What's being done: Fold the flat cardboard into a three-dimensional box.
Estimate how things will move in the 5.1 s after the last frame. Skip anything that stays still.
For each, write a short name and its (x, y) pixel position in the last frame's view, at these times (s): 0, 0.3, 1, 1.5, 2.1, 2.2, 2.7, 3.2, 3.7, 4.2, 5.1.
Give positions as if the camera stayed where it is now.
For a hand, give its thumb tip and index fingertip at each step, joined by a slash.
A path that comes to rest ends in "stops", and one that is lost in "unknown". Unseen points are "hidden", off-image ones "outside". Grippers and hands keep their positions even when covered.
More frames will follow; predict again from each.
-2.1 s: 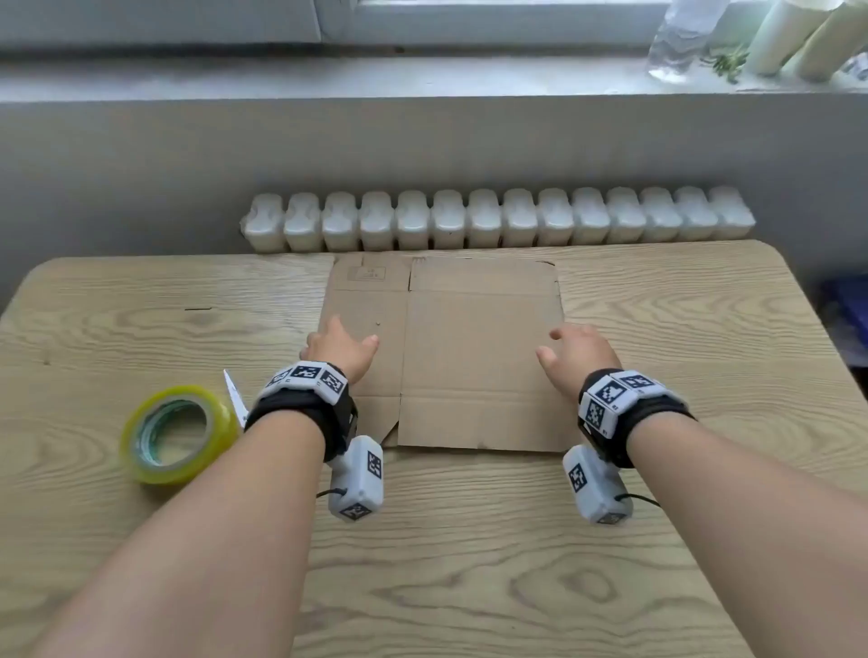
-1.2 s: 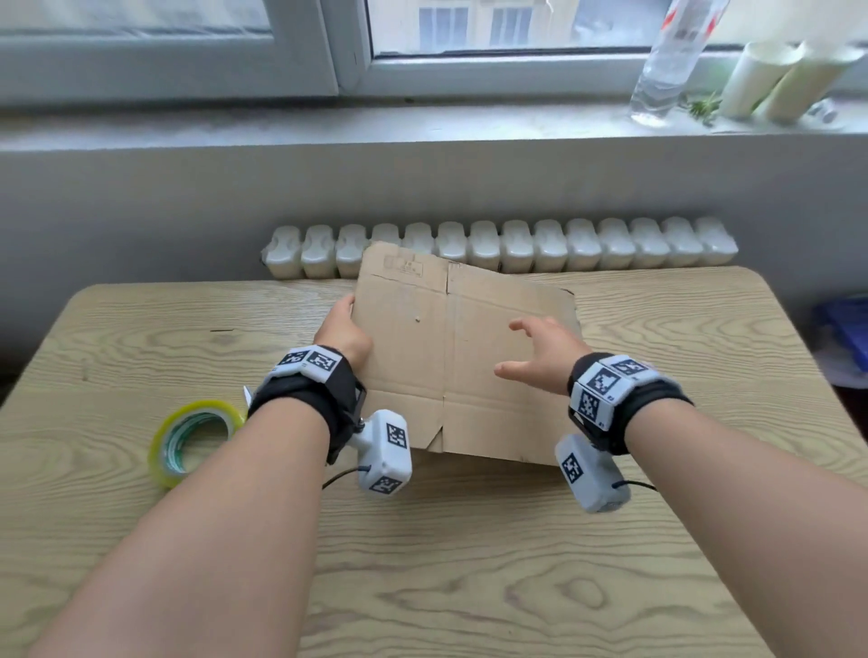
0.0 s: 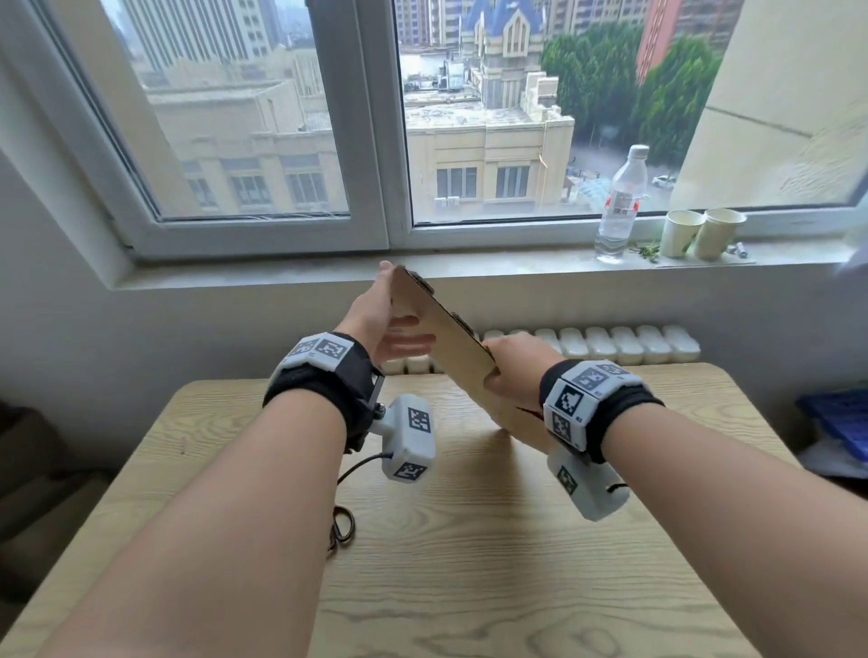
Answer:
brown cardboard box: (464, 360) (468, 408) (462, 444) (472, 446) (487, 434) (491, 437) (482, 457) (451, 414) (453, 423) (452, 423) (446, 405)
left hand: (395, 262)/(405, 300) (470, 310)/(442, 324) (439, 374)/(452, 370) (457, 351)/(454, 361) (429, 385)/(417, 362) (428, 388)/(410, 335) (418, 363)/(403, 353) (367, 363)/(361, 373) (368, 401)/(364, 400) (360, 369)/(353, 391) (361, 455)/(372, 445)
right hand: (489, 372)/(482, 372) (463, 353)/(469, 354) (437, 383)/(438, 383) (447, 378)/(451, 381) (512, 352)/(514, 373) (515, 354)/(515, 374) (493, 349)/(501, 368) (527, 367)/(557, 363) (548, 396)/(551, 393) (544, 412)/(540, 409) (558, 422)/(569, 346)

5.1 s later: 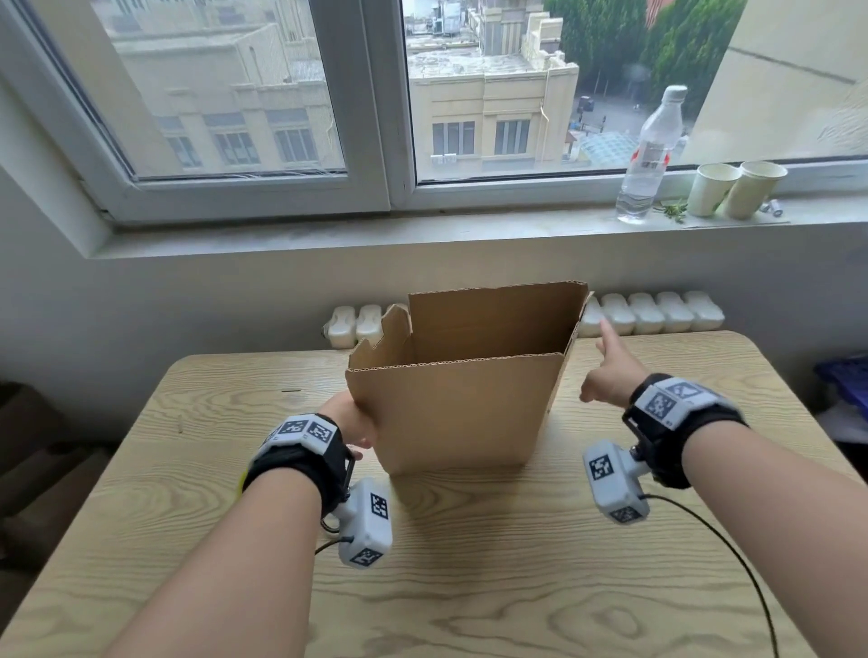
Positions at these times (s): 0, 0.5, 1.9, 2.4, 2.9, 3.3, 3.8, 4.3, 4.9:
brown cardboard box: (461, 384) (462, 381) (462, 414) (468, 412) (469, 405) (467, 404) (468, 404) (473, 408) (473, 410)
left hand: (371, 439)/(382, 429) (383, 451)/(391, 427) (356, 337)/(370, 352) (391, 350)/(353, 326) (397, 395)/(385, 327) (377, 386)/(395, 345) (427, 363)/(411, 367) (418, 366)/(391, 379) (413, 386)/(390, 305)
right hand: (583, 400)/(594, 317) (555, 446)/(548, 419) (564, 387)/(559, 389) (565, 393)/(546, 387) (563, 378)/(562, 349) (558, 366)/(531, 371) (528, 345)/(532, 368) (519, 387)/(549, 372) (527, 394)/(559, 291)

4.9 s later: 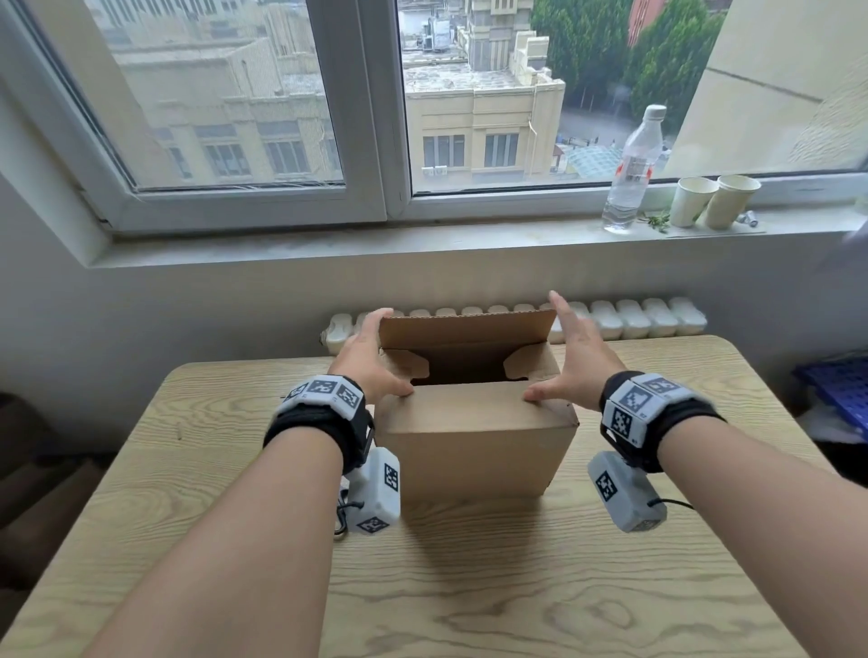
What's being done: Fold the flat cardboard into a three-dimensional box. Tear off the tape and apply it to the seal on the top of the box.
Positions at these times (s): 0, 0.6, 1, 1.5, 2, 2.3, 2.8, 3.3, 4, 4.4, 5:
brown cardboard box: (471, 410) (477, 415) (475, 418) (457, 424) (445, 429) (442, 428) (445, 429) (456, 434) (486, 436) stops
yellow tape roll: (308, 499) (308, 499) (308, 499) (308, 499) (308, 499) (262, 494) (267, 483) (287, 349) (497, 265) (543, 246) (505, 243)
left hand: (413, 387)/(390, 310) (418, 371)/(402, 350) (420, 376)/(400, 350) (360, 369)/(349, 372) (291, 458)/(294, 458) (294, 498)/(294, 498) (294, 490)/(283, 492) (309, 348)/(306, 336) (477, 244)/(474, 241) (517, 211)/(505, 233) (458, 230)/(472, 234)
right hand: (521, 393)/(550, 296) (520, 375)/(526, 351) (485, 385)/(479, 372) (430, 394)/(429, 382) (413, 382)/(415, 379) (415, 381)/(414, 379) (418, 381)/(416, 377) (432, 391)/(431, 364) (506, 262)/(503, 216) (556, 227)/(557, 207) (524, 244)/(518, 244)

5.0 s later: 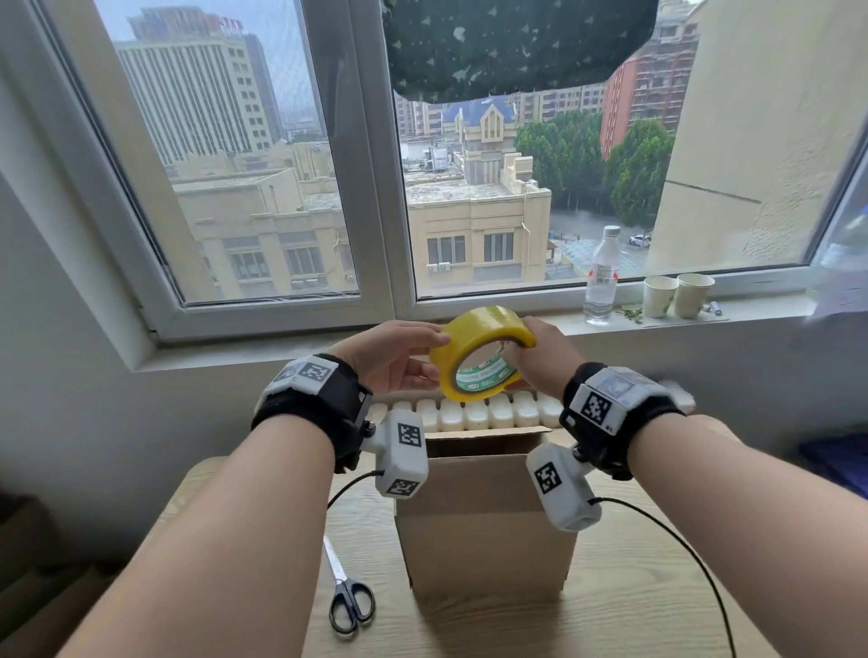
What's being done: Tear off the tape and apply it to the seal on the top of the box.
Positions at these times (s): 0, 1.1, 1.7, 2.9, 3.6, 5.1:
yellow tape roll: (481, 353) (458, 371) (472, 375) (461, 373) (453, 358) (454, 358)
left hand: (451, 339)/(462, 340) (458, 344)/(454, 360) (459, 357)/(465, 356) (475, 312)/(463, 345) (419, 321)/(422, 333) (445, 301)/(429, 330)
right hand: (505, 345)/(500, 346) (460, 352)/(468, 364) (473, 354)/(481, 360) (469, 351)/(478, 361) (473, 333)/(468, 340) (459, 335)/(463, 341)

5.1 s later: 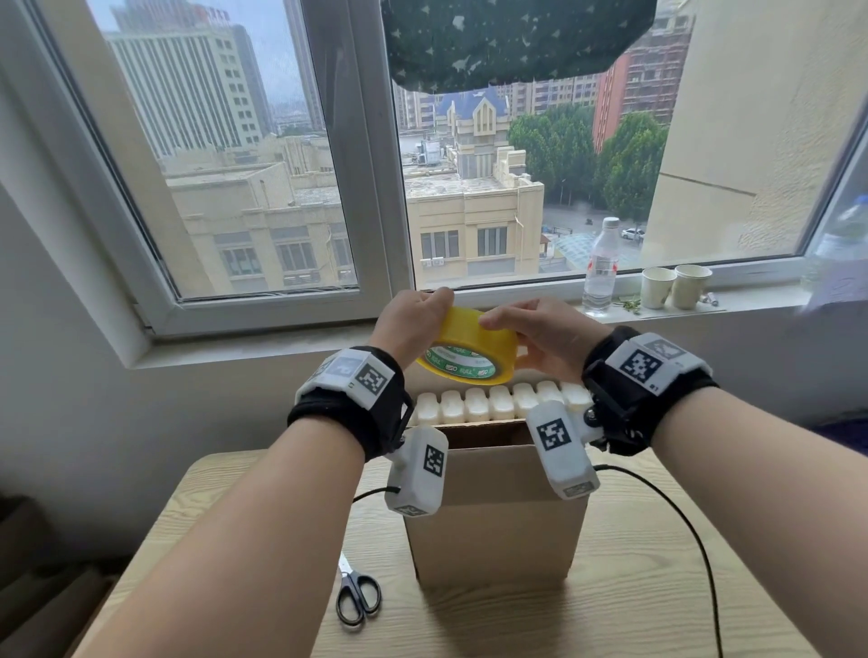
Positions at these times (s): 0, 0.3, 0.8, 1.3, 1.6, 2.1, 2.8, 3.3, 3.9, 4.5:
right hand: (467, 326)/(470, 332) (478, 328)/(469, 336) (477, 318)/(474, 329) (493, 334)/(479, 334) (471, 316)/(473, 326) (491, 329)/(477, 327) (486, 326)/(468, 331) (472, 324)/(464, 334) (467, 328)/(462, 336) (469, 355)/(463, 355)

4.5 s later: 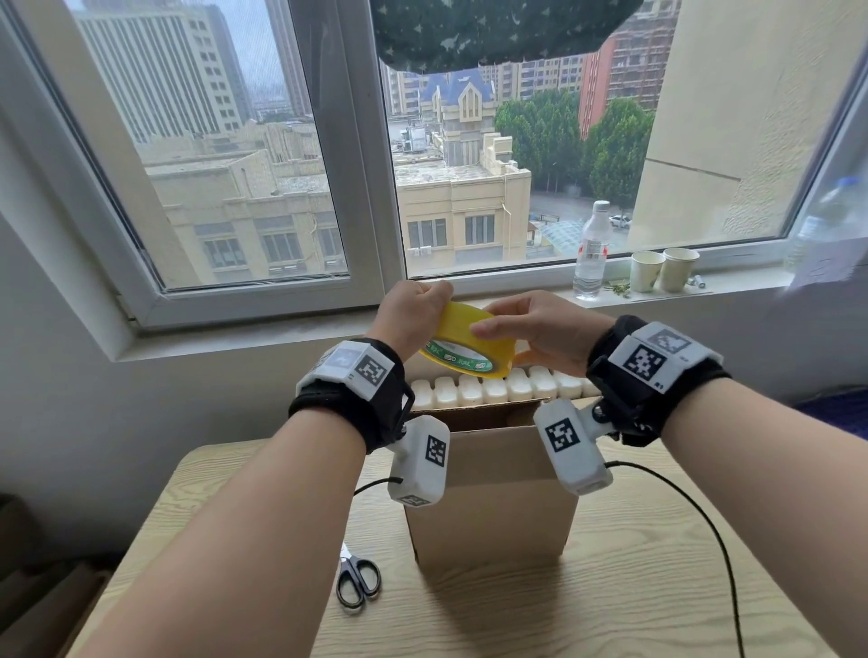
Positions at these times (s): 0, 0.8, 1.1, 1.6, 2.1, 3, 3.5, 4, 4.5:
yellow tape roll: (465, 341) (468, 346) (471, 343) (472, 339) (470, 337) (471, 335) (469, 338) (468, 344) (481, 353)
left hand: (445, 281)/(434, 313) (448, 287)/(439, 315) (453, 285)/(444, 314) (451, 282)/(442, 312) (449, 280)/(440, 305) (447, 278)/(443, 304) (450, 281)/(439, 306) (446, 288)/(441, 315) (462, 294)/(458, 320)
right hand: (468, 336)/(461, 337) (475, 351)/(465, 346) (475, 346)/(466, 343) (476, 333)/(474, 341) (480, 320)/(471, 328) (479, 309)/(470, 323) (487, 324)/(476, 330) (481, 329)/(467, 332) (488, 342)/(477, 350)

